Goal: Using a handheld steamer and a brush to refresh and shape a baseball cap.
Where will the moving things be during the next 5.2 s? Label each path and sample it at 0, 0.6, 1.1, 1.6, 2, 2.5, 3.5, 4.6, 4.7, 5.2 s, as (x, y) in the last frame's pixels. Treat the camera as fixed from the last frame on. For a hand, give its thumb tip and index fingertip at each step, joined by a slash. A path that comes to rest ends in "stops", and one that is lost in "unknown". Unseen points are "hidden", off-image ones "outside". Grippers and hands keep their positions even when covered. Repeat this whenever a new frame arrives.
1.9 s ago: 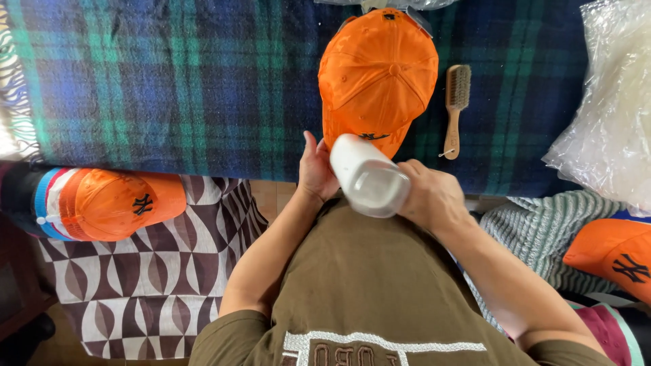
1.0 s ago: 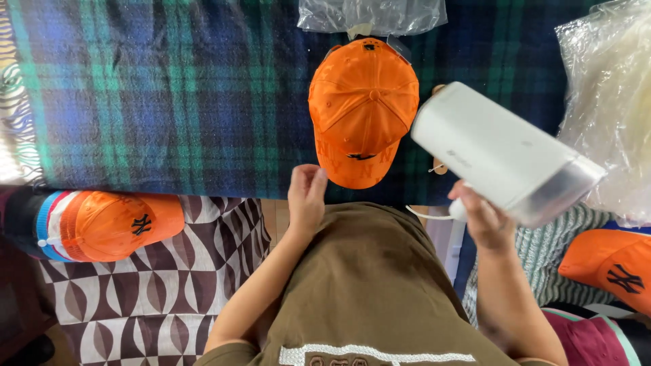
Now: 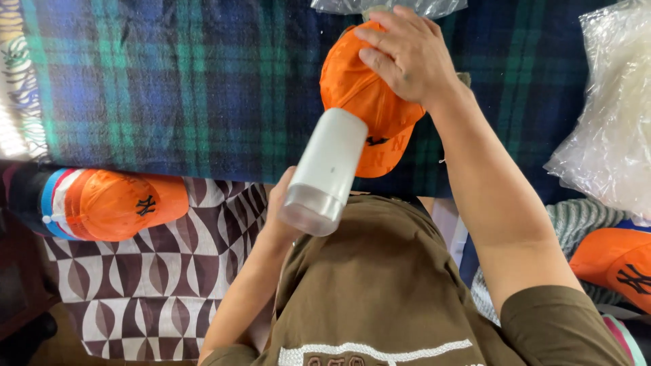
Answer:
white handheld steamer: (324, 171) (337, 145) (319, 169) (371, 133) (324, 167) (447, 156) (448, 154) (446, 163) (449, 145) (455, 156)
left hand: (311, 186)/(309, 177) (339, 181)/(319, 143) (335, 175)/(322, 159) (345, 163)/(335, 148) (317, 195)/(311, 172) (427, 217)/(423, 162) (336, 137)/(337, 129) stops
right hand: (370, 53)/(361, 33) (372, 43)/(361, 28) (373, 45)/(364, 29) (378, 34)/(371, 14) (382, 37)/(371, 16) (397, 211)/(397, 163) (434, 196)/(424, 146) (435, 198)/(419, 141) (459, 197)/(441, 139) (462, 208)/(441, 145)

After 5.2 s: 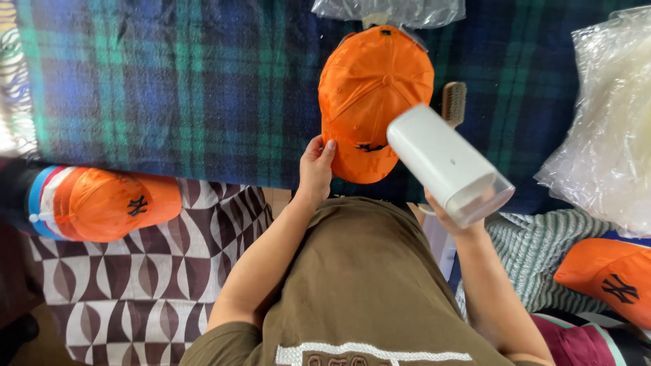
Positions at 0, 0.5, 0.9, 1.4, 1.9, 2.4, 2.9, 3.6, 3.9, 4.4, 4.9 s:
white handheld steamer: (448, 165) (410, 187) (210, 78) (264, 74) (261, 66) stops
wooden bristle brush: (454, 107) (454, 107) (454, 107) (452, 111) (468, 118) (479, 87) (466, 66) (451, 96) (451, 107) (481, 46) (497, 58)
left hand: (330, 139)/(332, 133) (365, 205)/(357, 177) (248, 133)/(233, 112) (279, 109)/(264, 101) (319, 143)/(321, 135) (326, 140)/(325, 138) (414, 32)/(413, 39) (407, 19)/(415, 38) (402, 20)/(413, 41) (405, 17)/(410, 34) (430, 26)/outside
right hand: (454, 215)/(434, 153) (428, 245)/(409, 176) (342, 169)/(344, 149) (439, 139)/(455, 129) (460, 151)/(469, 140) (471, 128)/(489, 105) (461, 124)/(474, 101) (440, 153)/(450, 132) (436, 163)/(444, 141) (478, 101)/(484, 80) (490, 112)/(494, 96)

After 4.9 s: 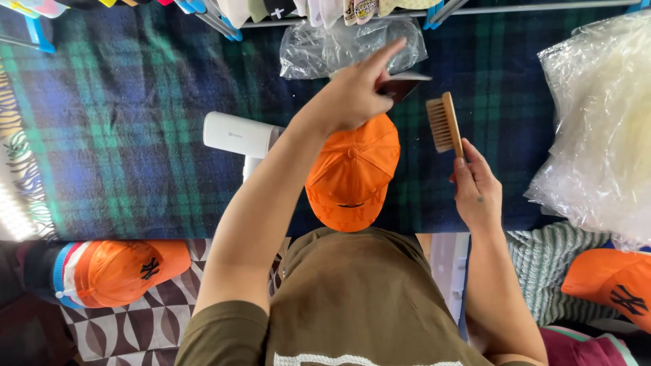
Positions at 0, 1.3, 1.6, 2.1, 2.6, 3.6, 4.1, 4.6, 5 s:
orange NY baseball cap: (352, 169) (344, 152) (345, 156) (343, 159) (342, 164) (345, 166) (342, 170) (343, 181) (343, 181)
wooden bristle brush: (448, 129) (418, 128) (395, 75) (293, 111) (313, 84) (306, 144) (287, 176) (282, 197) (357, 218)
left hand: (382, 103)/(398, 62) (364, 172)/(382, 159) (366, 182)/(375, 162) (307, 148)/(284, 108) (314, 102)/(318, 77) (287, 161)/(286, 138) (283, 184)/(279, 168) (301, 210)/(279, 193) (299, 198)/(291, 185)
right hand: (460, 160)/(463, 141) (434, 164)/(436, 145) (416, 94)/(416, 78) (367, 162)/(369, 144) (390, 143)/(388, 127) (387, 147)/(396, 120) (380, 141)/(391, 113) (366, 205)/(378, 191) (367, 227)/(383, 212)

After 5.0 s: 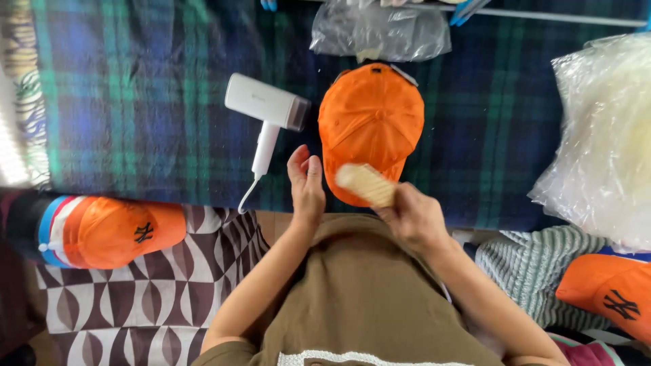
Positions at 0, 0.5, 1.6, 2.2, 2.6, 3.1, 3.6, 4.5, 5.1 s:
orange NY baseball cap: (370, 130) (370, 135) (371, 133) (378, 101) (380, 101) (386, 118) (378, 158) (374, 178) (375, 155)
wooden bristle brush: (370, 188) (348, 207) (442, 129) (447, 123) stops
left hand: (318, 159)/(309, 148) (325, 162)/(329, 159) (312, 128)/(315, 120) (333, 66)/(336, 60) (321, 77)/(327, 79) (319, 105)/(313, 87) (324, 173)/(321, 112) (324, 146)/(339, 141) (311, 134)/(348, 131)
right hand: (381, 197)/(397, 185) (369, 212)/(382, 207) (430, 146)/(447, 142) (441, 87)/(407, 80) (444, 83)/(426, 80) (456, 105)/(464, 83) (446, 161)/(445, 117) (451, 132)/(437, 150) (439, 132)/(403, 120)

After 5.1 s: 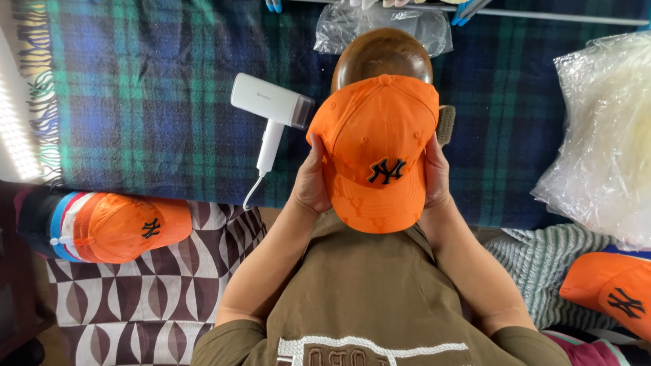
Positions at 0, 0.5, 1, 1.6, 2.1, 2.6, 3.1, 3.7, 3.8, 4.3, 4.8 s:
orange NY baseball cap: (376, 153) (378, 161) (378, 162) (368, 169) (387, 170) (374, 171) (377, 167) (370, 173) (370, 172) (370, 167) (357, 168)
wooden bristle brush: (446, 125) (446, 125) (446, 125) (466, 128) (366, 176) (446, 107) (374, 180) (482, 102) (476, 109) (462, 110) (434, 117)
left hand: (314, 131)/(351, 129) (309, 125)/(348, 125) (308, 130)/(345, 126) (317, 142)/(345, 136) (368, 191)/(376, 158) (347, 192)/(356, 157) (336, 139)/(351, 126) (315, 137)/(340, 130) (316, 133)/(341, 128) (317, 126)/(345, 124) (302, 131)/(327, 128)
right hand: (439, 131)/(405, 119) (441, 129)/(408, 118) (453, 134)/(430, 129) (454, 159)/(465, 154) (417, 201)/(410, 182) (465, 144)/(464, 121) (414, 206)/(403, 198) (490, 137)/(492, 114) (473, 147)/(481, 122) (446, 157)/(457, 137) (426, 157)/(441, 141)

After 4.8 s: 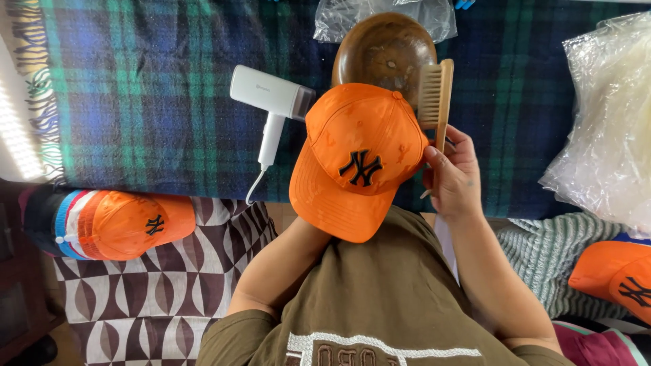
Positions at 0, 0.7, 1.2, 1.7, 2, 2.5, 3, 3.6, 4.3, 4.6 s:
orange NY baseball cap: (359, 160) (354, 160) (368, 143) (354, 120) (353, 122) (343, 119) (344, 130) (327, 138) (390, 166) (394, 182)
wooden bristle brush: (437, 105) (363, 190) (386, 171) (369, 169) (424, 123) (409, 157) (475, 123) (405, 143) (489, 90) (480, 95)
left hand: (302, 124)/(328, 120) (291, 127)/(317, 125) (292, 127)/(320, 125) (290, 125)/(321, 124) (288, 124)/(320, 123) (288, 124)/(322, 124) (283, 128)/(320, 128) (287, 128)/(326, 130) (306, 132)/(361, 133) (298, 139)/(355, 137)
right hand: (430, 147)/(445, 129) (404, 209)/(407, 192) (415, 201)/(420, 176) (405, 190)/(407, 167) (437, 165)/(450, 139) (429, 177)/(437, 159) (466, 165)/(479, 153) (428, 174)/(434, 155) (467, 132)/(475, 135) (441, 148)/(453, 147)

